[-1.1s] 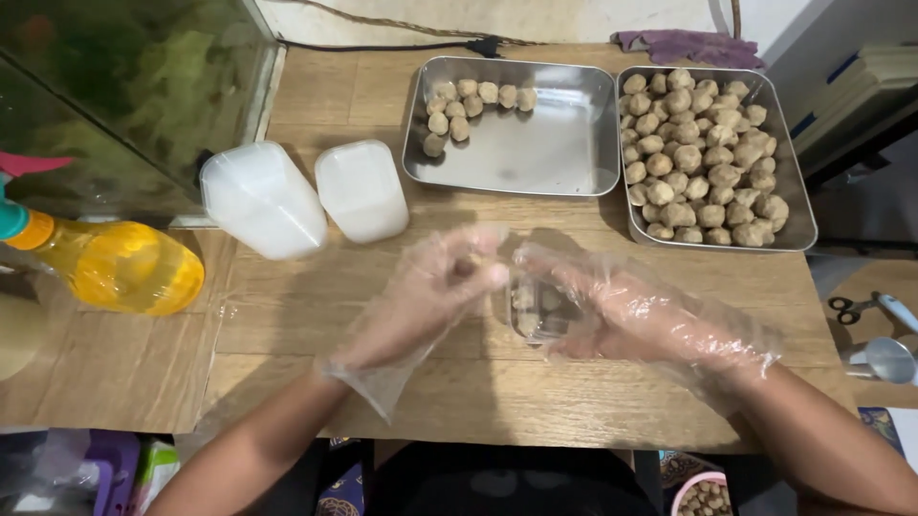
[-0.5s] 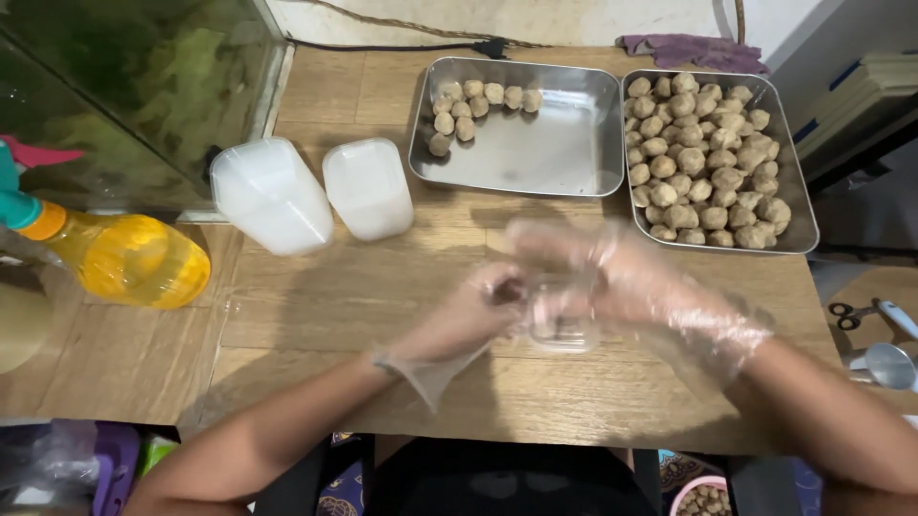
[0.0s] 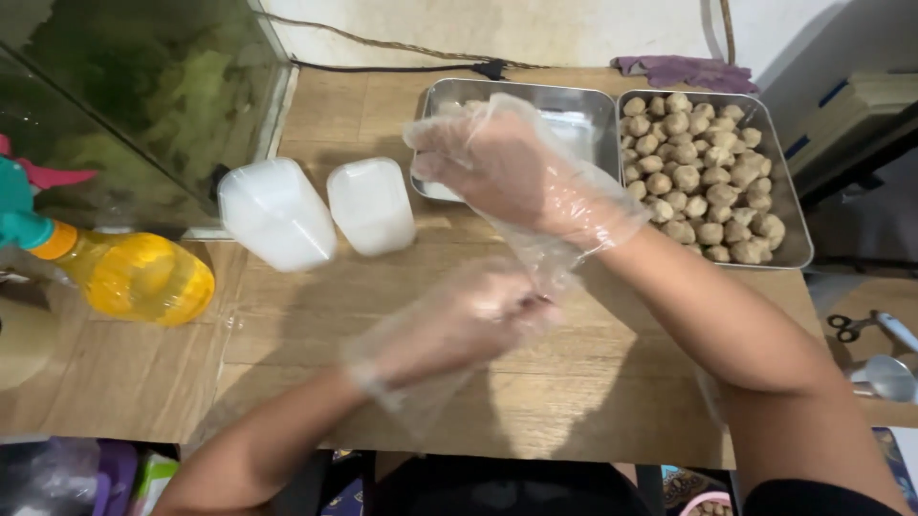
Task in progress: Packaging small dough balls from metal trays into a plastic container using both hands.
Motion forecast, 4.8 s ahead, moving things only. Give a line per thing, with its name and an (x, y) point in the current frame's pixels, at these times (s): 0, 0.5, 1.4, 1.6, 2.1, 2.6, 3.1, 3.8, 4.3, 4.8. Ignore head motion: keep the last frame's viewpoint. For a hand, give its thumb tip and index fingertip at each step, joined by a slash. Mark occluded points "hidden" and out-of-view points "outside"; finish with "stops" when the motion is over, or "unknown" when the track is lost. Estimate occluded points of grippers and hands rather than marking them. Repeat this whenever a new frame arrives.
small clear plastic container: (268, 201) (268, 201) (465, 248) (545, 293) (564, 303) (556, 291) (553, 287) (550, 277) stops
left hand: (555, 315)/(578, 286) (271, 242)/(237, 274) (432, 286)/(426, 256) (514, 308)/(500, 306) (568, 348)/(559, 305) (535, 324)/(524, 309) (531, 300)/(525, 301) (535, 314)/(534, 281) (510, 260)/(504, 255) (538, 312)/(527, 262)
right hand: (413, 161)/(413, 139) (538, 195)/(537, 183) (571, 233)/(552, 183) (581, 262)/(562, 254) (555, 170)/(542, 158) (525, 144)/(527, 141) (562, 264)/(547, 250) (543, 112)/(492, 116) (515, 157)/(519, 151) (523, 262)/(517, 258)

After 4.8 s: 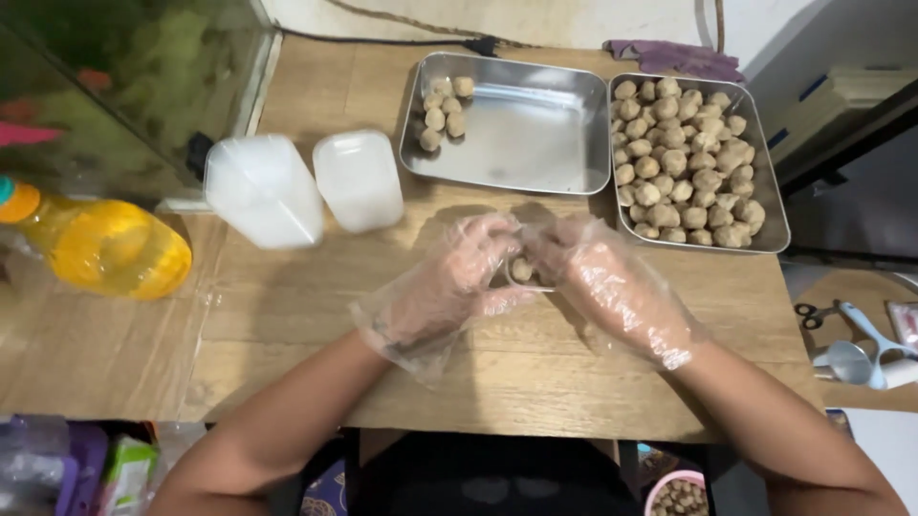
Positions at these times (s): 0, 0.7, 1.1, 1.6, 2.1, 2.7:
clear plastic lid: (354, 169) (354, 169) (354, 169) (374, 170) (373, 168) (558, 229)
left hand: (527, 296)/(517, 247) (529, 306)/(524, 259) (384, 216)/(362, 182) (392, 216)/(344, 166) (389, 207)/(356, 147) (562, 284)/(551, 178)
right hand: (514, 246)/(508, 242) (552, 231)/(533, 243) (578, 219)/(561, 225) (569, 222)/(556, 222) (566, 227)/(559, 222) (552, 285)/(555, 173)

